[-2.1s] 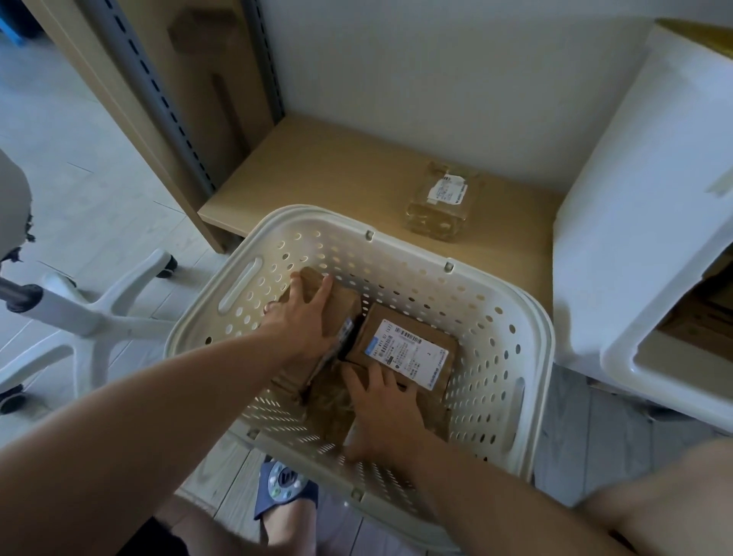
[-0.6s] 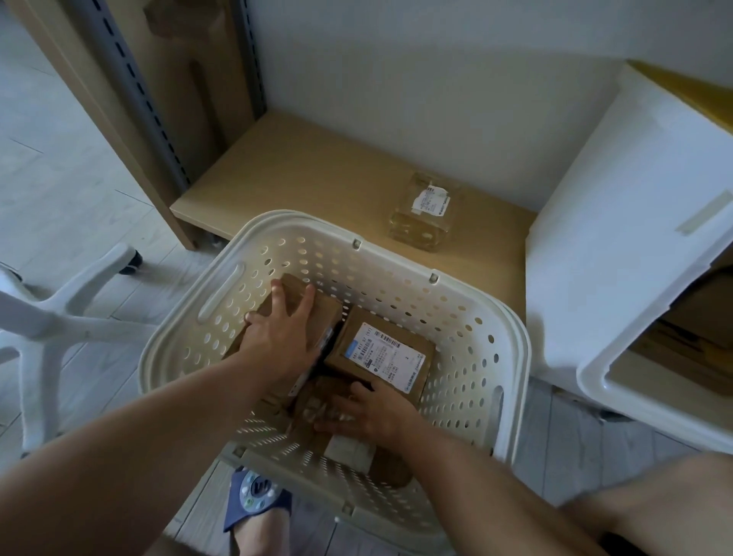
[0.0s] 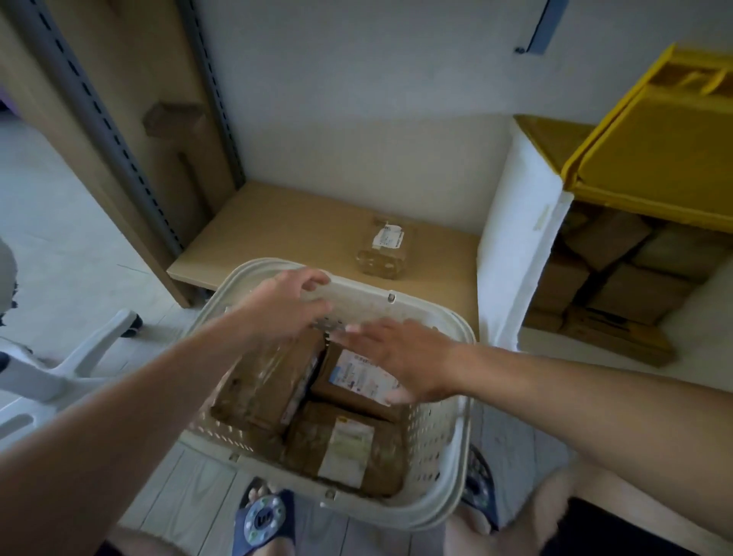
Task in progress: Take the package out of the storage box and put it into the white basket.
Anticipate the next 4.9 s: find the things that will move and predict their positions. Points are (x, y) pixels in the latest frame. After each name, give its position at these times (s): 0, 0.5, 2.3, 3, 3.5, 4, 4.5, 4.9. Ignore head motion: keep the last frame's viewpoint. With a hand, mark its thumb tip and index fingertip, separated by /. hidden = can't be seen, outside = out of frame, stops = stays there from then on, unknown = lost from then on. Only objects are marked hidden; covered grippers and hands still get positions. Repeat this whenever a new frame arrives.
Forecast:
crumpled taped box with yellow-marked label: (607, 237) (607, 237) (607, 237) (607, 237) (589, 251) (573, 263) (646, 282) (580, 284)
small tape-wrapped package: hidden (597, 227) (547, 227) (559, 299) (547, 316) (547, 316) (547, 316) hidden
left hand: (331, 300)/(331, 279) (451, 220)/(464, 209) (549, 231)/(556, 233) (551, 229)/(526, 258) (545, 232)/(544, 251) (550, 232)/(554, 247) (584, 240)/(529, 164) (571, 270)/(558, 171)
right hand: (381, 394)/(331, 328) (492, 304)/(490, 249) (530, 225)/(548, 230) (564, 326)/(588, 305) unknown

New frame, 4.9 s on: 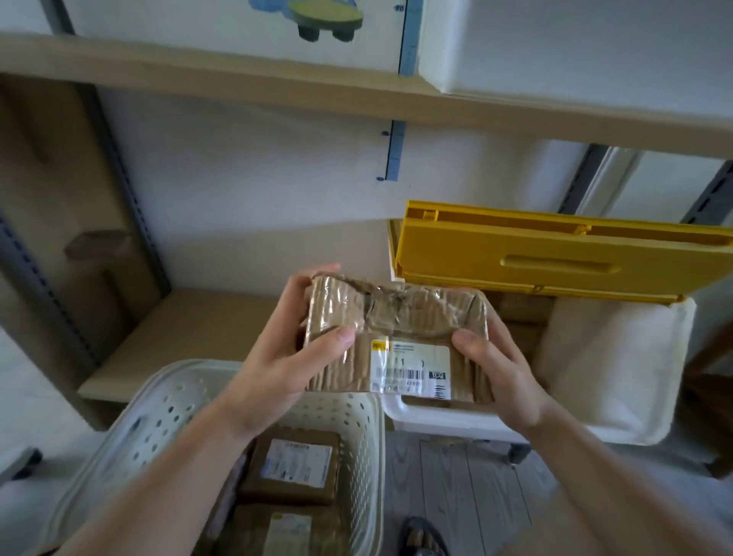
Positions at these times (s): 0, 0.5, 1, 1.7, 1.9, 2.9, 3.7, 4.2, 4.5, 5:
crumpled taped box with yellow-marked label: (397, 340) (175, 297) (155, 297) (197, 306) (206, 315) (234, 303) (237, 306) (245, 306) (239, 324) (250, 360)
left hand: (356, 333)/(349, 273) (130, 298)/(118, 241) (102, 316)/(86, 254) (161, 359)/(116, 257) (134, 334)/(130, 270) (130, 283)/(177, 310) (183, 365)/(134, 256) (196, 357)/(150, 258) (152, 320)/(184, 299) (197, 392)/(183, 334)
right hand: (450, 332)/(435, 308) (260, 284)/(263, 255) (239, 352)/(240, 245) (273, 355)/(268, 256) (292, 334)/(288, 272) (304, 282)/(291, 279) (284, 350)/(292, 264) (287, 346)/(300, 264) (299, 301)/(283, 291) (297, 373)/(290, 331)

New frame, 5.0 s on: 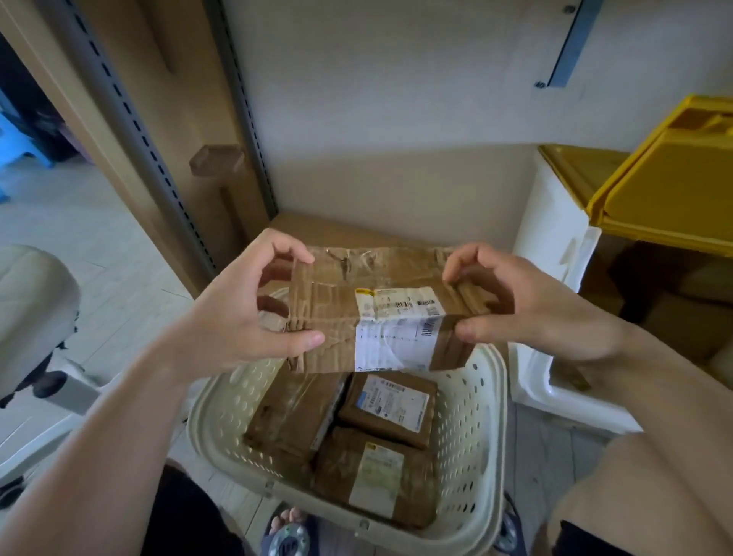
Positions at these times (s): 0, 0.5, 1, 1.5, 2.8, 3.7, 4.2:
crumpled taped box with yellow-marked label: (384, 311) (382, 385) (388, 367) (397, 397) stops
cardboard box with handwriting and large white label: hidden hidden hidden hidden outside (689, 288) (724, 299)
left hand: (332, 341)/(317, 272) (368, 427)/(369, 338) (334, 421)/(317, 365) (333, 411)/(308, 353) (390, 308)/(400, 294) (569, 279)/(561, 282) (574, 277)/(557, 261)
right hand: (447, 340)/(438, 286) (398, 433)/(394, 361) (379, 384)/(409, 293) (395, 421)/(381, 342) (414, 368)/(398, 315) (672, 261)/(687, 270) (677, 258)/outside

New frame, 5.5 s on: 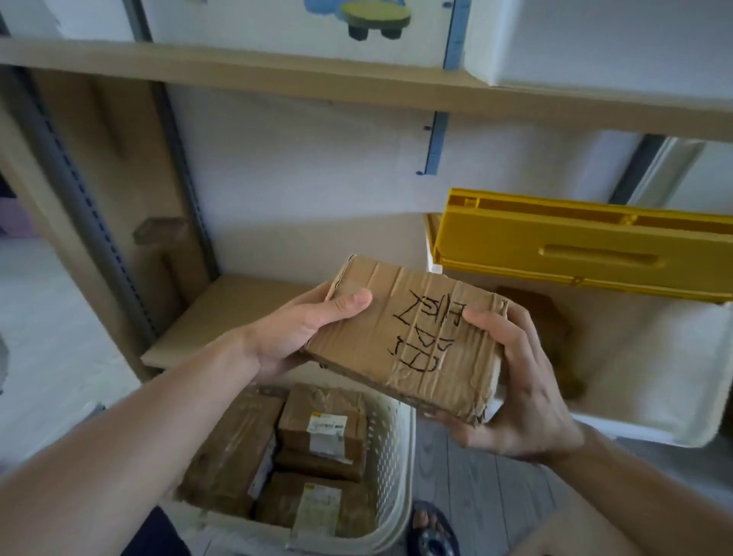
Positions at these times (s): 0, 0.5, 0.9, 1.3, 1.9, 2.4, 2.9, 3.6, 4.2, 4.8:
cardboard box with handwriting and large white label: (407, 338) (269, 275) (261, 277) (264, 269) (278, 284) (293, 280) (283, 278) (272, 276) (283, 268) (268, 268)
left hand: (373, 311)/(381, 295) (231, 277)/(223, 253) (229, 277)/(217, 259) (218, 256)/(202, 237) (263, 267)/(285, 266) (241, 254)/(259, 243) (215, 243)/(243, 240) (245, 263)/(235, 223) (254, 271)/(237, 220) (228, 249)/(231, 226)
right hand: (437, 407)/(462, 309) (295, 287)/(334, 235) (298, 265)/(302, 250) (326, 257)/(299, 259) (325, 245)/(297, 275) (357, 230)/(331, 249) (328, 264)/(323, 243) (299, 297)/(313, 276) (315, 276)/(332, 262) (319, 250)/(318, 263)

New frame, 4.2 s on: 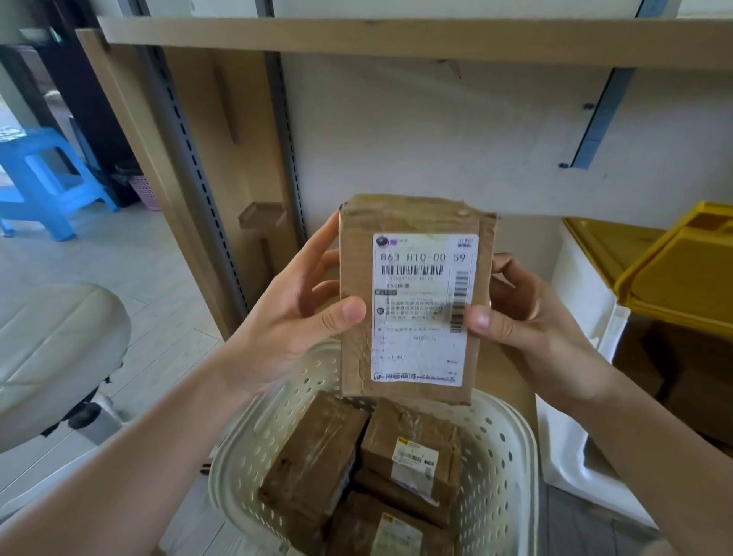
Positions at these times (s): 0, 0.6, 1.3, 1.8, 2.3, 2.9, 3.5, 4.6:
cardboard box with handwriting and large white label: (416, 300) (400, 301) (383, 337) (379, 396) (390, 429) (386, 511) (368, 492) (370, 503)
left hand: (378, 301)/(354, 225) (352, 272)/(348, 232) (352, 335)/(333, 272) (379, 386)/(340, 356) (357, 445)/(349, 397) (308, 498)/(355, 422) (307, 496)/(350, 423) (297, 469)/(347, 420)
right hand: (459, 317)/(463, 286) (471, 282)/(449, 288) (420, 305)/(416, 308) (347, 447)/(412, 330) (367, 458)/(386, 361) (362, 465)/(421, 453) (347, 476)/(407, 450) (370, 552)/(370, 467)

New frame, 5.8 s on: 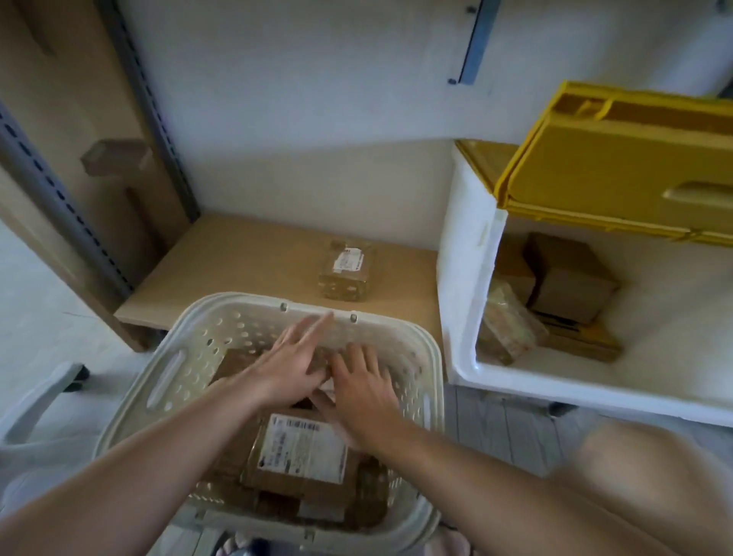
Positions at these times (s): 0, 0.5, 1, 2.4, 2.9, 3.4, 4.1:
plain brown cardboard box: (569, 279) (569, 279) (561, 277) (573, 320) (426, 266) (287, 282) (291, 251)
left hand: (329, 368)/(331, 309) (445, 290)/(448, 222) (488, 261)/(503, 257) (524, 269)/(531, 284) (377, 269)/(390, 257) (206, 275)/(224, 243) (240, 243)/(230, 231)
right hand: (310, 387)/(327, 351) (472, 352)/(475, 291) (565, 284)/(579, 264) (724, 436)/outside (510, 420)/(554, 296) (328, 249)/(310, 252) (319, 250)/(320, 254)

